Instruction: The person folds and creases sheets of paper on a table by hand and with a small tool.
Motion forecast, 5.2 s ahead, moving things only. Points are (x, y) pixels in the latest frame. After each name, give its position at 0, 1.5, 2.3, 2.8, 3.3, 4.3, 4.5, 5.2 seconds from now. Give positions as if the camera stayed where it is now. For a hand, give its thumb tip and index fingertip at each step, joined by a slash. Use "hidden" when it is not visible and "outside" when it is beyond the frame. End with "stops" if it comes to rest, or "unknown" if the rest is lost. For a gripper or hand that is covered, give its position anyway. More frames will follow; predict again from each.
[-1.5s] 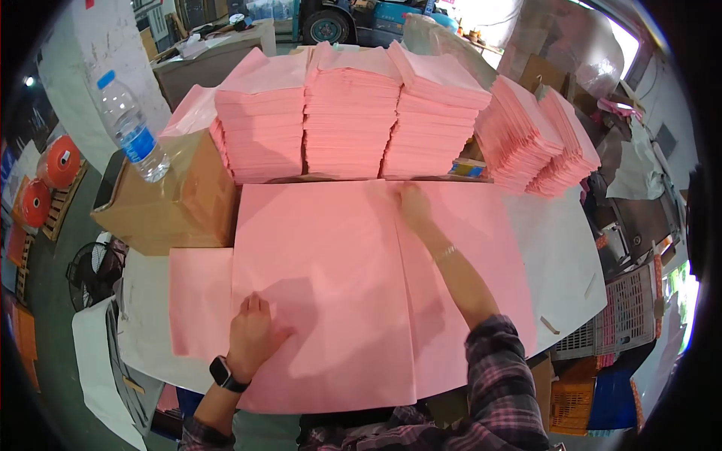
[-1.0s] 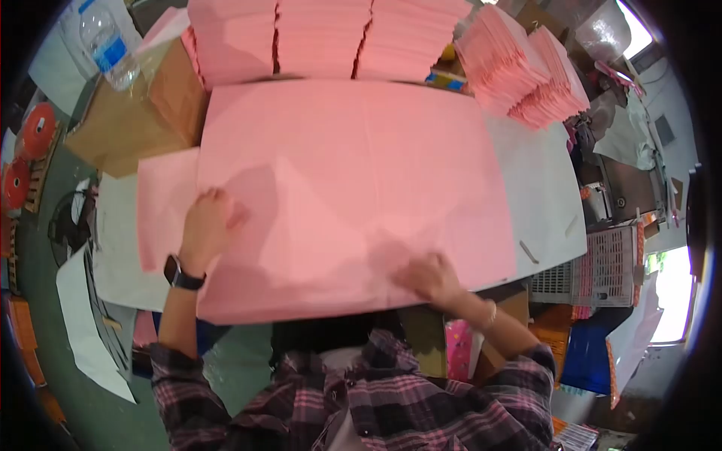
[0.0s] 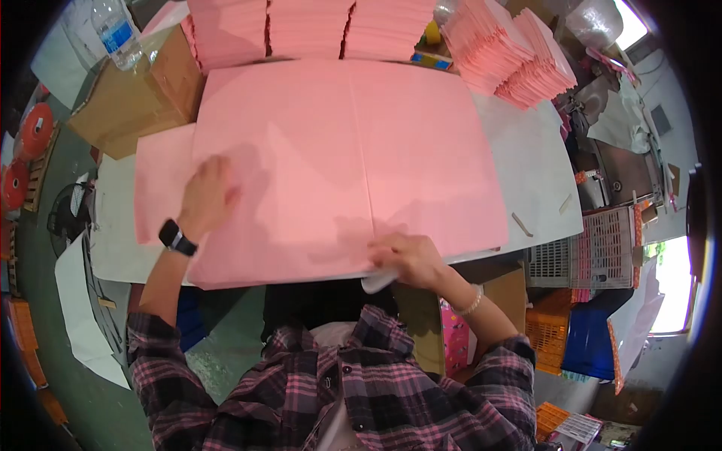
pink paper sheet: (284, 171) (315, 163) (315, 159) (316, 163) (327, 164) (316, 160) (315, 160) (341, 217)
small white creasing tool: (380, 280) (425, 179) (425, 177) hidden hidden (375, 224) (374, 227) (386, 210)
left hand: (235, 194)/(229, 167) (238, 187)/(235, 180) (320, 182)/(318, 159) (338, 194)/(332, 169) (348, 159)/(323, 173) (354, 221)/(335, 170) (355, 224)/(334, 172) (306, 262)/(316, 234)
right hand: (383, 269)/(379, 260) (405, 195)/(406, 201) (406, 194)/(407, 202) (388, 206)/(391, 204) (365, 221)/(369, 219) (396, 223)/(391, 210) (393, 218)/(387, 207) (379, 243)/(369, 239)

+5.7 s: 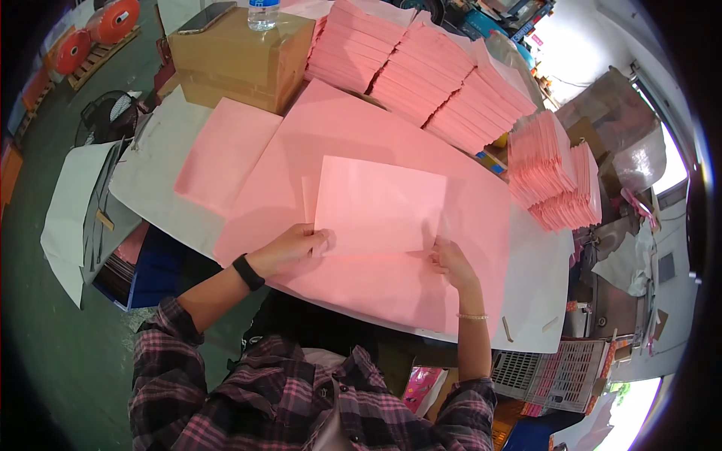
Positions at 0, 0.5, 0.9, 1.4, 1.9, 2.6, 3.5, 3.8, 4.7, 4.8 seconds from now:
pink paper sheet: (378, 210) (366, 220) (363, 217) (360, 217) (361, 217) (366, 219) (362, 226) (351, 224) (228, 159) (228, 159)
small white creasing tool: (444, 228) (442, 224) (444, 222) (442, 221) (442, 221) hidden (382, 259) (377, 266) (403, 258) (405, 258)
left hand: (323, 245)/(331, 250) (322, 259)/(325, 235) (318, 245)/(316, 231) (312, 243)/(304, 217) (303, 236)/(316, 194) (302, 238)/(314, 204) (314, 209)/(314, 205) (337, 291)/(343, 297) (196, 156)/(194, 146) (197, 153)/(195, 143)
right hand: (436, 237)/(430, 247) (416, 234)/(420, 244) (421, 232)/(422, 240) (418, 234)/(420, 238) (417, 233)/(419, 238) (405, 258)/(404, 254) (394, 267)/(397, 253) (383, 274)/(385, 256) (381, 268)/(375, 267) (384, 268)/(378, 267)

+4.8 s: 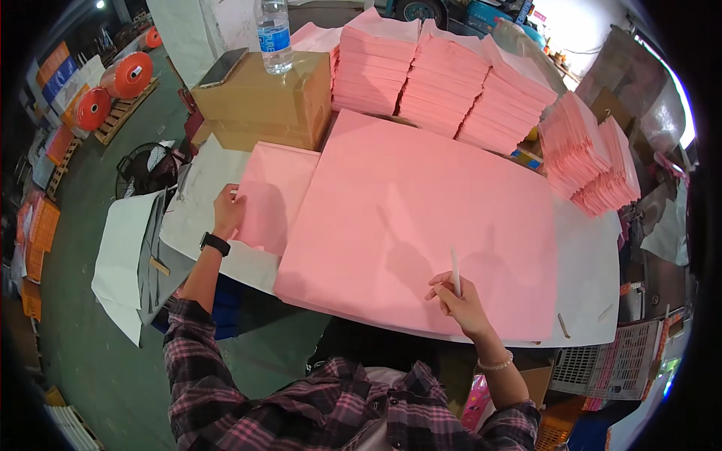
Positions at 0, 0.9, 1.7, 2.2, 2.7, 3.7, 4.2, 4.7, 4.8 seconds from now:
small white creasing tool: (456, 273) (474, 342) (504, 363) stops
left hand: (243, 197)/(240, 188) (383, 255)/(391, 229) unknown
right hand: (437, 285)/(431, 285) (471, 337)/(465, 334) (505, 358)/(497, 355) (504, 356)/(495, 353) (503, 356)/(495, 353) (498, 353)/(490, 350) stops

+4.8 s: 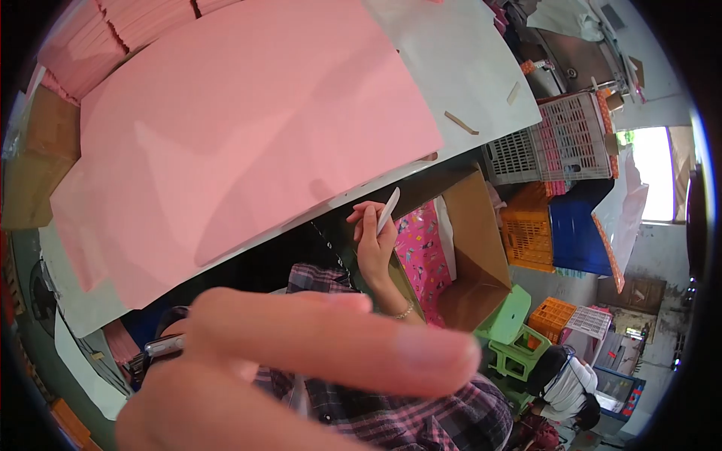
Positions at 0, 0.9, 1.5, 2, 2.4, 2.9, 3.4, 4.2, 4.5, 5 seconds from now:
pink paper sheet: (245, 133) (245, 133) (252, 111) (252, 112) (251, 113) (249, 119) (207, 127) (170, 152) stops
small white creasing tool: (388, 210) (436, 161) (427, 146) (423, 144) (458, 151) (372, 127) (195, 208) (127, 292) (124, 295) (124, 301)
left hand: (145, 276)/(177, 230) (402, 174)/(397, 146) (402, 161)/(384, 150) (392, 152)/(384, 149) (395, 165)/(396, 145) (305, 155)/(310, 118) (116, 247)/(100, 215) (97, 226)/(90, 212) stops
right hand: (370, 206)/(356, 208) (441, 162)/(453, 151) (423, 153)/(444, 139) (422, 149)/(437, 139) (448, 146)/(427, 142) (382, 142)/(389, 131) (222, 219)/(212, 203) (137, 286)/(133, 279) (137, 287)/(132, 281) (139, 303)/(137, 290)

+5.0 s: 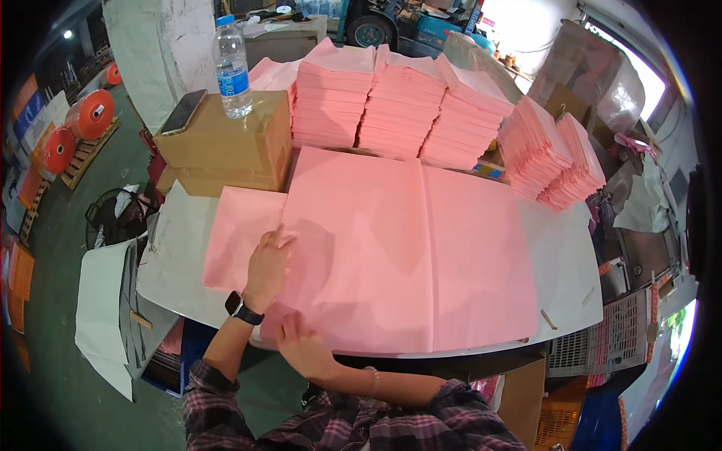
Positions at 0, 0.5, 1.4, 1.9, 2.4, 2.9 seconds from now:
pink paper sheet: (355, 250) (355, 255) (355, 255) (355, 257) (377, 295) (380, 258)
small white creasing tool: (269, 330) (402, 212) (433, 368) (435, 350) (540, 287) (486, 281)
left hand: (284, 260)/(291, 245) (312, 276)/(305, 259) (320, 258)/(307, 254) (317, 259)/(305, 253) (344, 302)/(354, 305) (320, 262)/(328, 260)
right hand: (284, 342)/(291, 332) (414, 214)/(416, 213) (446, 374)/(445, 364) (438, 352)/(435, 339) (517, 305)/(513, 304) (477, 275)/(465, 284)

